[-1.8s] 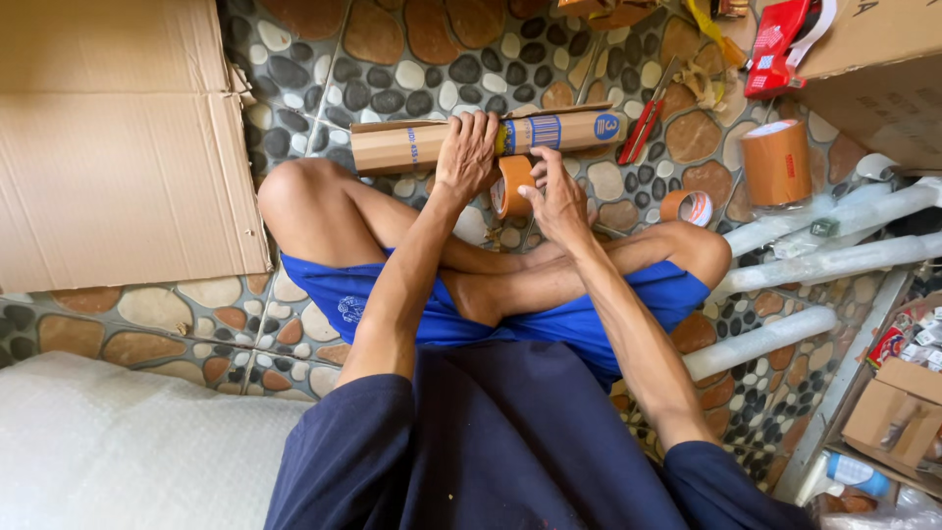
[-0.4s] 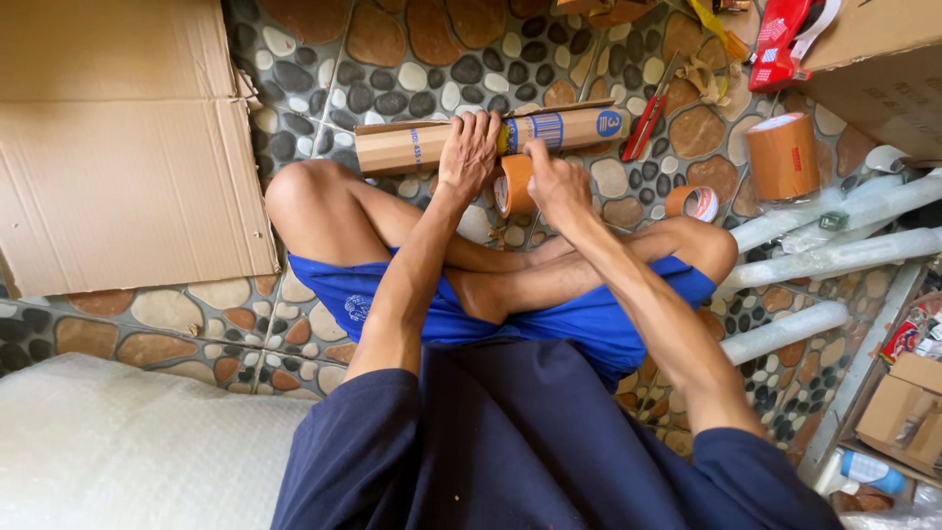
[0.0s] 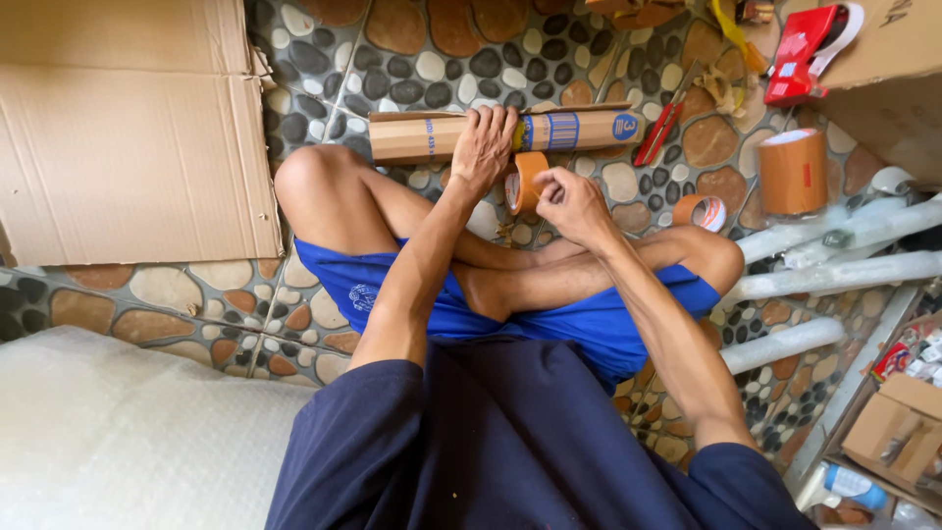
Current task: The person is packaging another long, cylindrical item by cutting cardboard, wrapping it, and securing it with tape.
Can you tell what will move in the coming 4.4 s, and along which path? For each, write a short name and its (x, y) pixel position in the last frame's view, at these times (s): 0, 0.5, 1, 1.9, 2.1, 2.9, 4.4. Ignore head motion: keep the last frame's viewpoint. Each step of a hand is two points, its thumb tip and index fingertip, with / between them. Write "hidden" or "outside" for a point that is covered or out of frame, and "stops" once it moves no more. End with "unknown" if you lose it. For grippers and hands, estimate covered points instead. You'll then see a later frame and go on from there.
cardboard tube package with blue barcode print: (503, 132) (505, 134) (508, 135) (517, 116) (564, 107) (523, 135) (591, 118)
orange packing tape roll: (527, 183) (528, 186) (536, 179) (544, 163) (591, 211) (492, 200) (740, 206)
left hand: (507, 140)/(516, 105) (516, 175)/(515, 108) (523, 167)/(514, 111) (512, 123)/(535, 72) (557, 163)/(566, 60) (547, 179)/(564, 113) (653, 182)/(717, 59)
right hand: (541, 213)/(538, 190) (551, 207)/(555, 192) (518, 122)/(527, 80) (534, 171)/(540, 161) (568, 215)/(575, 210) (505, 174)/(501, 171) (716, 205)/(735, 223)

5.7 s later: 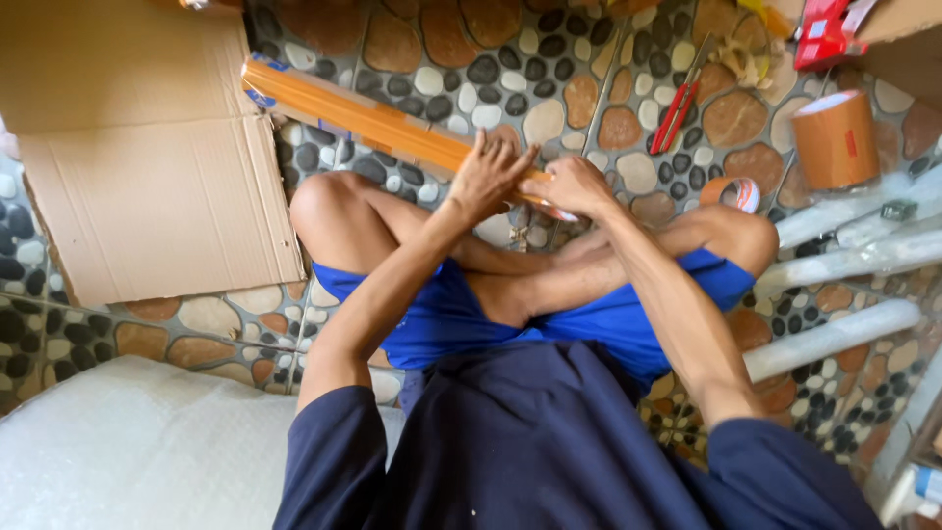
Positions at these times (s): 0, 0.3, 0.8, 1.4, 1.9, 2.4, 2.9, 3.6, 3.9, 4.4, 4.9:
cardboard tube package with blue barcode print: (395, 132) (535, 126) (545, 165) (539, 172) (463, 142) (425, 144) (426, 170) (440, 190) (407, 197) (387, 222) (542, 190)
orange packing tape roll: (553, 196) (741, 183) (576, 138) (616, 161) (502, 148) (562, 187) (575, 196) (609, 223) (594, 220) (613, 209) (613, 209)
red utility knife: (674, 116) (674, 116) (674, 116) (674, 116) (674, 116) (674, 116) (674, 116) (677, 113) (655, 151) (557, 209) (649, 61)
left hand: (506, 219)/(545, 146) (623, 187)/(644, 89) (569, 116)/outside (549, 126)/(505, 33) (438, 72)/(394, 26) (278, 43)/(238, 42) (538, 227)/(567, 155) (567, 251)/(603, 209) (546, 254)/(575, 213) (528, 229)/(542, 193) outside
right hand: (518, 196)/(561, 205) (765, 186)/(775, 198) (588, 130)/(610, 163) (614, 168)/(633, 190) (508, 164)/(526, 156) (532, 186)/(568, 188) (559, 187)/(578, 192) (668, 114)/(717, 109) (693, 182)/(689, 175) (619, 239)/(607, 222) (560, 341)/(550, 246)

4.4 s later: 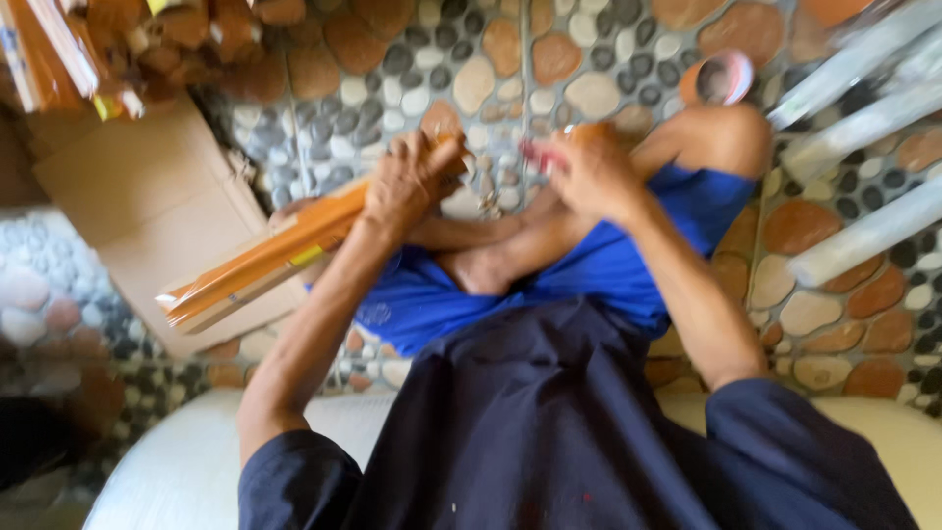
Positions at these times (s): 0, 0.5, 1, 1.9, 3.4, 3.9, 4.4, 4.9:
cardboard tube package with blue barcode print: (316, 233) (323, 168) outside hidden hidden hidden hidden hidden
orange packing tape roll: (590, 141) (590, 141) (590, 141) (615, 46) (645, 10) stops
red utility knife: (539, 155) outside stops
cardboard sheet with blue lettering and yellow patch: (162, 221) (162, 221) (162, 221) (103, 280) (461, 71) (451, 66) (441, 55) (426, 77)
left hand: (464, 192)/(456, 153) outside (225, 165)/(182, 173) (203, 336)/(154, 329) (402, 171)/(411, 168) (416, 186)/(404, 166) (425, 175)/(410, 119) (433, 169)/(434, 163)
right hand: (551, 170)/(534, 157) (483, 295)/(464, 204) (358, 53)/outside (581, 84)/(619, 26) (533, 146)/(541, 139) (512, 145)/(518, 144) (497, 137)/(514, 112) (508, 155)/(505, 117)

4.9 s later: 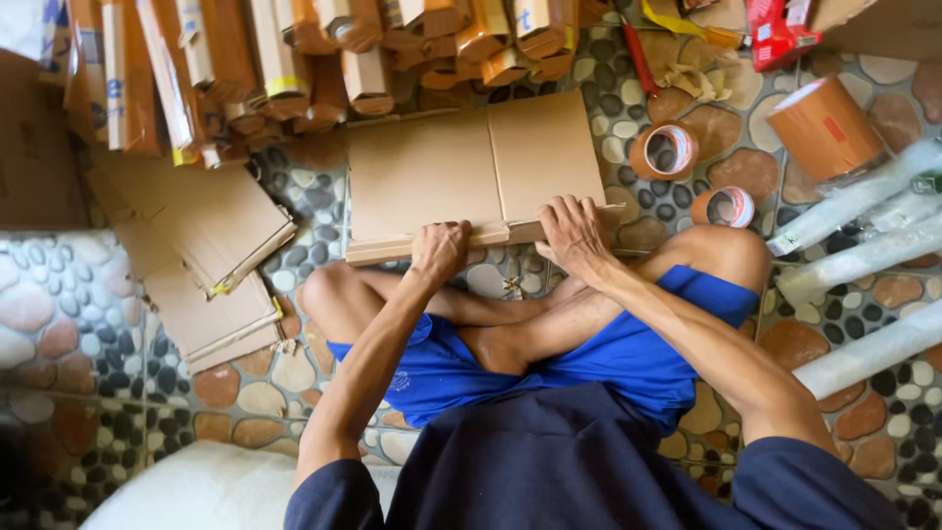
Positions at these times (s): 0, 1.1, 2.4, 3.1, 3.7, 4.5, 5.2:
cardboard sheet with blue lettering and yellow patch: (474, 174) (492, 209) (490, 235) (495, 254) (486, 236) (498, 236) (512, 227)
left hand: (464, 250)/(465, 245) (503, 185)/(481, 199) (505, 172)/(482, 178) (483, 255)/(488, 225) (476, 248)/(452, 215) (495, 245)/(457, 219) (483, 234)/(478, 203)
right hand: (536, 250)/(541, 219) (536, 199)/(552, 198) (532, 188)/(558, 160) (520, 304)/(533, 217) (521, 269)/(533, 212) (502, 232)/(537, 203) (511, 219)/(540, 198)

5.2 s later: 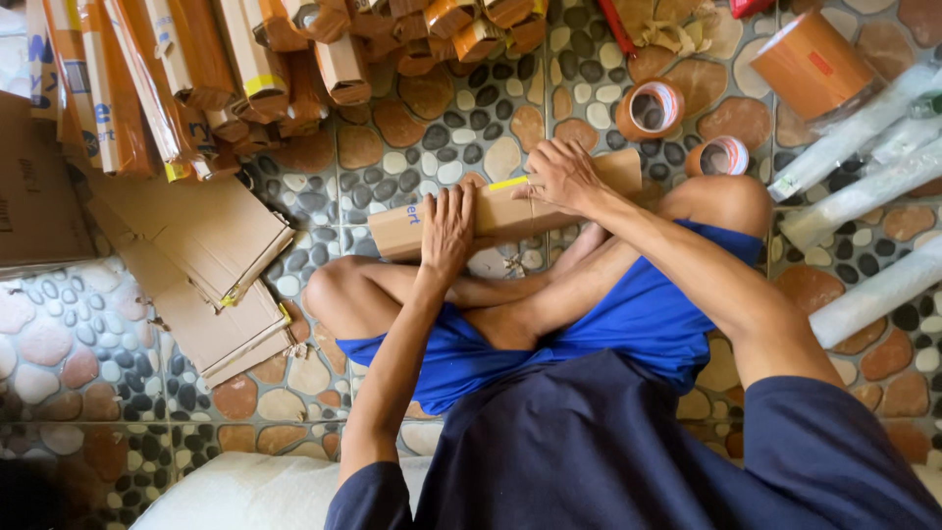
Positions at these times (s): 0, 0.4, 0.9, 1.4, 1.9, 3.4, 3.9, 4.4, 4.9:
cardboard sheet with blue lettering and yellow patch: (505, 203) (504, 181) (490, 201) (494, 185) (489, 181) (480, 164) (494, 171) (492, 166) (492, 159)
long bubble-wrapped white tube: (868, 194) (868, 194) (868, 194) (868, 194) (868, 194) (924, 180) (579, 126) (497, 201) (531, 192)
left hand: (479, 218)/(471, 188) (484, 221)/(462, 190) (481, 181)/(444, 172) (491, 207)/(462, 142) (475, 170)/(454, 141) (498, 273)/(516, 216) (499, 252)/(506, 246) (504, 238)/(495, 242) (504, 193)/(495, 176)
right hand: (505, 199)/(531, 175) (536, 204)/(534, 163) (508, 187)/(527, 165) (509, 159)/(514, 120) (519, 177)/(525, 137) (875, 180)/(909, 207) (675, 215)/(697, 157) (546, 219)/(531, 190) (527, 252)/(529, 173)

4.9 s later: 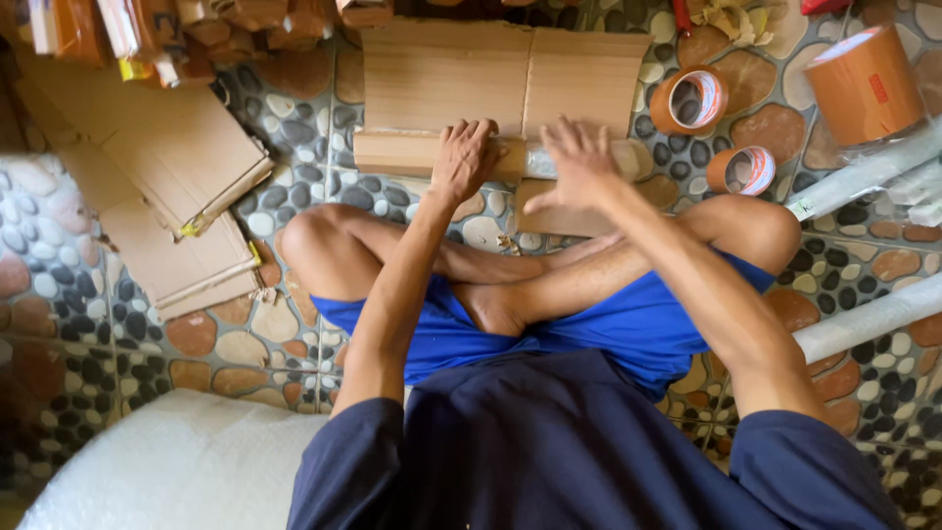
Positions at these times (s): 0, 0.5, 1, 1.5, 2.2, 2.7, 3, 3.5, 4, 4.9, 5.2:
orange packing tape roll: (689, 102) (689, 102) (689, 102) (689, 102) (689, 102) (689, 102) (689, 102) (689, 102) (689, 102) (585, 176) (531, 190)
cardboard sheet with blue lettering and yellow patch: (503, 115) (500, 105) (495, 104) (497, 117) (482, 147) (481, 137) (480, 130) (480, 120) (474, 130) (486, 141) (488, 148)
left hand: (510, 156)/(503, 136) (508, 119)/(490, 116) (509, 108)/(486, 120) (509, 182)/(491, 136) (500, 209)/(484, 154) (522, 179)/(487, 137) (525, 165)/(489, 118) (526, 143)/(481, 98) (498, 172)/(477, 114) (525, 174)/(481, 132) (520, 174)/(483, 131)
right hand: (523, 225)/(540, 137) (548, 155)/(559, 163) (518, 194)/(546, 132) (523, 187)/(540, 146) (502, 196)/(522, 157) (500, 149)/(515, 121) (500, 120)/(509, 80) (499, 120)/(526, 113) (501, 163)/(516, 111) (587, 191)/(588, 177) (539, 203)/(535, 191)

